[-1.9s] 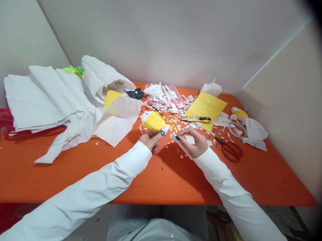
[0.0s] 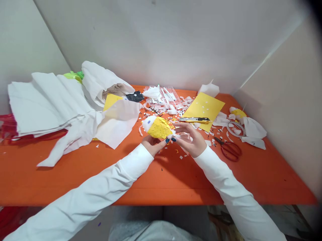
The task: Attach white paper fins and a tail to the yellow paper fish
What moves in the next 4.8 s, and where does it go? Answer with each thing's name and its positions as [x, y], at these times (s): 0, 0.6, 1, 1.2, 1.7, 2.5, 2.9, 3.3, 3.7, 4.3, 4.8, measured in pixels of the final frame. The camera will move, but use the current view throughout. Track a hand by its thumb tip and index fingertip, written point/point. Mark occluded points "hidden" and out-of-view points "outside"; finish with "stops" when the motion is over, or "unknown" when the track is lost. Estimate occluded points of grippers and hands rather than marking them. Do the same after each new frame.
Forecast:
yellow paper fish: [158, 128] [158, 132] [159, 138] [159, 142] [158, 142] [161, 144] [160, 146] [160, 143] [160, 143] [156, 138] [151, 127]
pleated white paper tail: [184, 136] [185, 137] [186, 138] [173, 144] [180, 140] [169, 145] [169, 145] [169, 145] [181, 145] [186, 136] [179, 122]
folded white paper piece: [208, 143] [208, 143] [208, 143] [208, 143] [208, 143] [208, 143] [208, 143] [208, 143] [208, 143] [208, 143] [196, 139]
right hand: [174, 139]/[175, 126] [174, 137]/[178, 131] [176, 139]/[180, 133] [172, 147]/[174, 138] [189, 136]/[184, 136] [170, 143]/[170, 143] [171, 142]/[171, 144] [174, 144]/[171, 145] [203, 132]/[199, 130] [214, 128]/[213, 125] [202, 143]/[200, 137]

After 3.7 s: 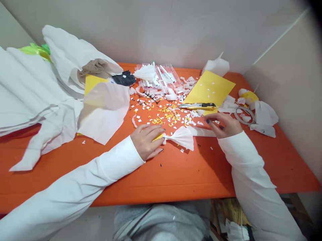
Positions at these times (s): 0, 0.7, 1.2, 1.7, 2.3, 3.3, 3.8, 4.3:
yellow paper fish: [157, 137] [152, 131] [144, 119] [161, 134] [157, 131] stops
pleated white paper tail: [182, 138] [188, 128] [180, 112] [190, 140] [183, 135] [183, 134] [184, 134] [184, 138]
folded white paper piece: [203, 133] [203, 133] [197, 128] [233, 98] [205, 102] stops
left hand: [162, 145]/[163, 142] [158, 135]/[160, 134] [151, 125]/[154, 123] [167, 138]/[169, 138] [163, 136]/[164, 136] [160, 135]/[166, 132] [161, 135]/[166, 131] [160, 136]/[169, 133]
right hand: [208, 122]/[203, 119] [222, 116]/[219, 113] [204, 132]/[203, 126] [250, 99]/[251, 95] [237, 96]/[236, 94] [232, 109]/[228, 107] [267, 115]/[265, 110] unknown

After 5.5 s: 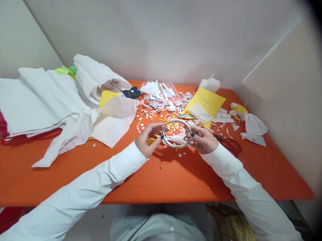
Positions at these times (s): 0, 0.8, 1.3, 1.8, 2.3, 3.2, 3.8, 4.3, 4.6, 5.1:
white tape roll: [177, 133] [174, 142] [169, 147] [170, 148] [172, 144] [174, 144] [172, 150] [173, 151] [170, 146] [169, 140]
left hand: [162, 138]/[164, 126] [166, 147]/[166, 136] [168, 151]/[168, 142] [168, 152]/[166, 147] [164, 148]/[162, 144] [166, 150]/[165, 138] [172, 155]/[170, 150] [174, 156]/[172, 152] [169, 148]/[167, 137] [170, 149]/[171, 147]
right hand: [191, 136]/[186, 127] [189, 145]/[185, 147] [182, 152]/[180, 151] [186, 154]/[178, 151] [191, 148]/[181, 149] [190, 147]/[186, 149] [180, 154]/[179, 155] [178, 154]/[183, 156] [178, 157]/[175, 158] [180, 149]/[186, 138]

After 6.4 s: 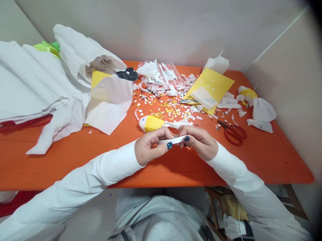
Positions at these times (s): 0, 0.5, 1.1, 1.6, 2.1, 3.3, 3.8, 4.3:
white tape roll: [173, 140] [174, 139] [181, 122] [179, 125] [187, 140] [188, 135] [186, 133] [193, 140]
left hand: [173, 146]/[172, 147] [170, 141]/[172, 143] [165, 140]/[178, 130] [167, 136]/[169, 135] [176, 150]/[176, 147] [173, 144]/[181, 138] [173, 145]/[179, 140] [182, 158]/[185, 146]
right hand: [185, 138]/[182, 148] [183, 138]/[180, 146] [182, 135]/[181, 137] [176, 138]/[176, 137] [183, 150]/[183, 150] [182, 144]/[184, 145] [179, 145]/[183, 144] [191, 155]/[193, 155]

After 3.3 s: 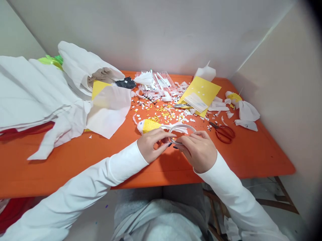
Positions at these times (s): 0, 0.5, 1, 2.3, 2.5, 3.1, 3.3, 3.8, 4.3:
white tape roll: [182, 135] [181, 133] [186, 138] [194, 137] [194, 137] [193, 138] [196, 145] [196, 148] [194, 144]
red-handled scissors: [222, 131] [222, 131] [222, 131] [222, 131] [222, 131] [222, 131] [222, 131] [228, 127] [225, 139]
left hand: [169, 143]/[176, 137] [170, 145]/[174, 140] [177, 154]/[179, 144] [189, 155]/[187, 151] [190, 157]/[187, 149] [196, 148]/[197, 141] [195, 152]/[197, 145] [198, 163]/[190, 147] [193, 158]/[197, 156]
right hand: [177, 143]/[179, 144] [174, 144]/[178, 143] [185, 152]/[187, 152] [191, 152]/[193, 154] [191, 151]/[193, 154] [203, 155]/[205, 145] [227, 140]/[227, 133] [227, 137]/[230, 132] unknown

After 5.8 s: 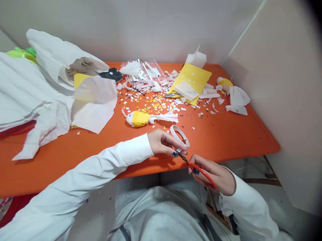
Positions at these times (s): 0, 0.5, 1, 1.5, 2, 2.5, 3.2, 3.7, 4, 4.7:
yellow paper fish: [138, 119] [138, 119] [138, 119] [138, 119] [138, 119] [138, 119] [138, 119] [140, 121] [137, 126] [147, 121]
pleated white paper tail: [168, 117] [168, 117] [168, 117] [168, 117] [168, 117] [168, 117] [168, 117] [157, 118] [157, 115] [150, 94]
white tape roll: [180, 136] [180, 134] [179, 132] [200, 124] [227, 89] [207, 99] stops
red-handled scissors: [196, 169] [217, 162] [215, 127] stops
small piece of white tape: hidden [182, 147] [180, 145] [160, 136] [152, 126] [145, 117] [148, 122] hidden hidden hidden
left hand: [178, 156]/[186, 149] [178, 164]/[189, 146] [176, 160]/[186, 143] [155, 145]/[167, 114] [146, 119]/[145, 100] [148, 133]/[143, 111] [146, 130]/[145, 122] [144, 127]/[145, 110] [139, 122]/[141, 113] [154, 114]/[150, 109]
right hand: [194, 170]/[194, 173] [214, 162]/[215, 161] [187, 149]/[185, 131] [206, 127]/[202, 130] [218, 91]/[219, 91] [160, 118]/[156, 118] [151, 128]/[151, 129] [158, 119]/[154, 113] [157, 125]/[153, 121] [159, 115]/[159, 114]

